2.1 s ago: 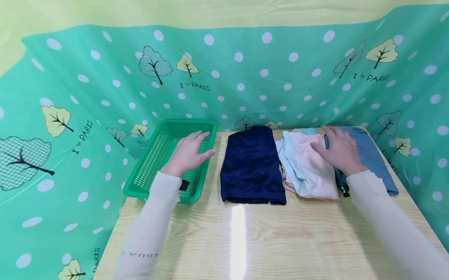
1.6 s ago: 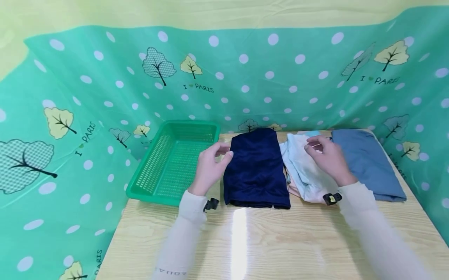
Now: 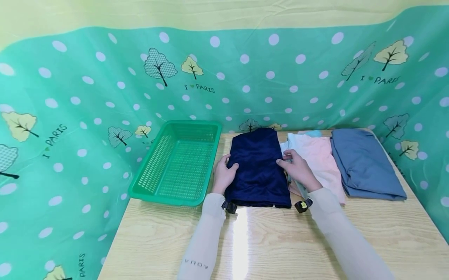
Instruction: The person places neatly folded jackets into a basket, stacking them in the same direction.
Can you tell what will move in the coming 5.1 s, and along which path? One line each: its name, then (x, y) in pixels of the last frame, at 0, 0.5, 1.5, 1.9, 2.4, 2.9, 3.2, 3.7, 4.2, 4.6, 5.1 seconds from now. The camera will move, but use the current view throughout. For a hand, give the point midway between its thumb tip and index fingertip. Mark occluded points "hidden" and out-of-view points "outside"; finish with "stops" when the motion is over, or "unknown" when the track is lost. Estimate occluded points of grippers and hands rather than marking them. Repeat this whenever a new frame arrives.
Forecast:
folded navy blue jacket: (257, 169) (257, 169) (255, 169) (254, 170) (253, 172) (253, 173) (253, 174) (253, 174) (253, 172) (251, 169) (247, 165)
left hand: (231, 158) (230, 156) (235, 156) (237, 159) (237, 160) (238, 160) (238, 160) (237, 159) (236, 156) (233, 153) (228, 148)
right hand: (279, 156) (275, 156) (270, 155) (269, 155) (265, 160) (266, 161) (266, 162) (266, 161) (267, 156) (266, 154) (261, 151)

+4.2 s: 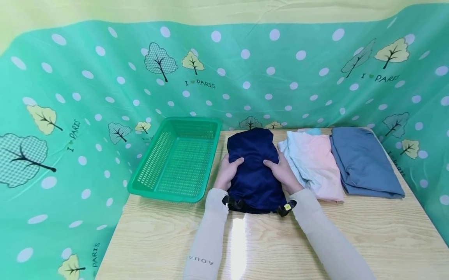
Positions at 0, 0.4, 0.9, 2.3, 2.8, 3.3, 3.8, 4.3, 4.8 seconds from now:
folded navy blue jacket: (253, 169) (250, 166) (246, 162) (228, 149) (211, 149) (194, 152) (182, 153) (181, 153) (183, 156)
left hand: (236, 153) (233, 150) (228, 145) (209, 125) (192, 121) (177, 124) (167, 129) (166, 132) (168, 141)
right hand: (267, 154) (266, 152) (261, 148) (247, 137) (230, 135) (210, 138) (201, 139) (197, 142) (194, 144)

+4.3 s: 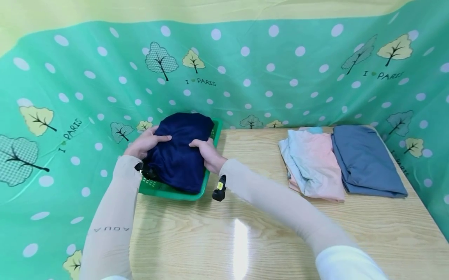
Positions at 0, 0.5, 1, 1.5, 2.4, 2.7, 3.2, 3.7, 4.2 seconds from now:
folded navy blue jacket: (180, 151) (183, 154) (185, 157) stops
left hand: (167, 131) (169, 139) (167, 145) (167, 146) (181, 138) (186, 136) (200, 136) (210, 149) (254, 167)
right hand: (197, 140) (195, 143) (193, 146) (185, 145) (189, 168) (211, 168) (253, 158) (295, 153) (334, 156)

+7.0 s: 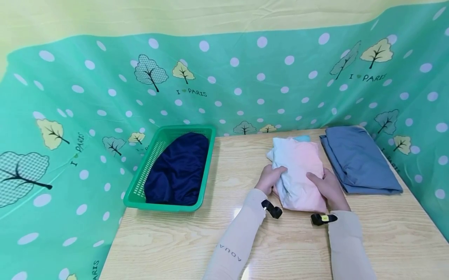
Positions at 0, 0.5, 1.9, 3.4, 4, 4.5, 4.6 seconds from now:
folded pink and light blue jacket: (298, 173) (297, 174) (295, 176) (283, 176) (272, 176) (262, 177) (260, 177)
left hand: (282, 168) (284, 168) (282, 163) (266, 158) (256, 159) (247, 160) (244, 160)
right hand: (311, 171) (308, 171) (306, 169) (301, 164) (288, 162) (276, 162) (275, 163)

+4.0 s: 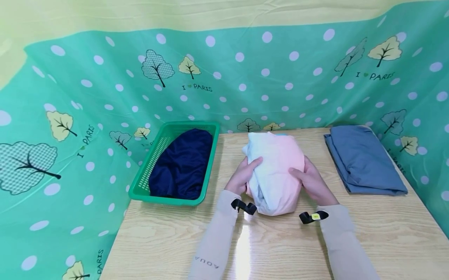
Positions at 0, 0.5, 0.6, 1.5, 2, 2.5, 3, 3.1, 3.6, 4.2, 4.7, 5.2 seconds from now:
folded pink and light blue jacket: (275, 173) (265, 174) (263, 174) (242, 171) (225, 171) (213, 167) (198, 164) (195, 162) (185, 157) (182, 154) (182, 157) (183, 160)
left hand: (260, 155) (250, 157) (248, 156) (224, 152) (208, 152) (196, 146) (182, 142) (180, 142) (172, 137) (170, 142) (171, 146) (169, 149)
right hand: (291, 160) (280, 160) (278, 160) (257, 156) (242, 157) (231, 157) (214, 157) (211, 156) (200, 152) (197, 149) (198, 147) (188, 159)

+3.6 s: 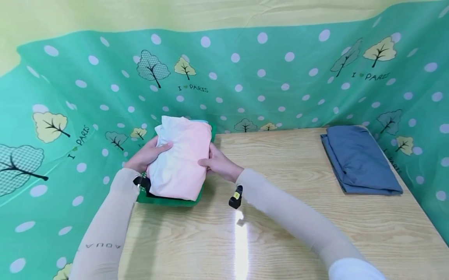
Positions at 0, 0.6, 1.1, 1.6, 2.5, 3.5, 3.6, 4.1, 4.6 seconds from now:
left hand: (168, 137) (166, 143) (167, 147) (165, 150) (176, 158) (177, 158) (177, 156) (201, 148) (251, 168)
right hand: (196, 152) (193, 149) (194, 148) (184, 160) (188, 162) (199, 166) (205, 165) (235, 161) (275, 158)

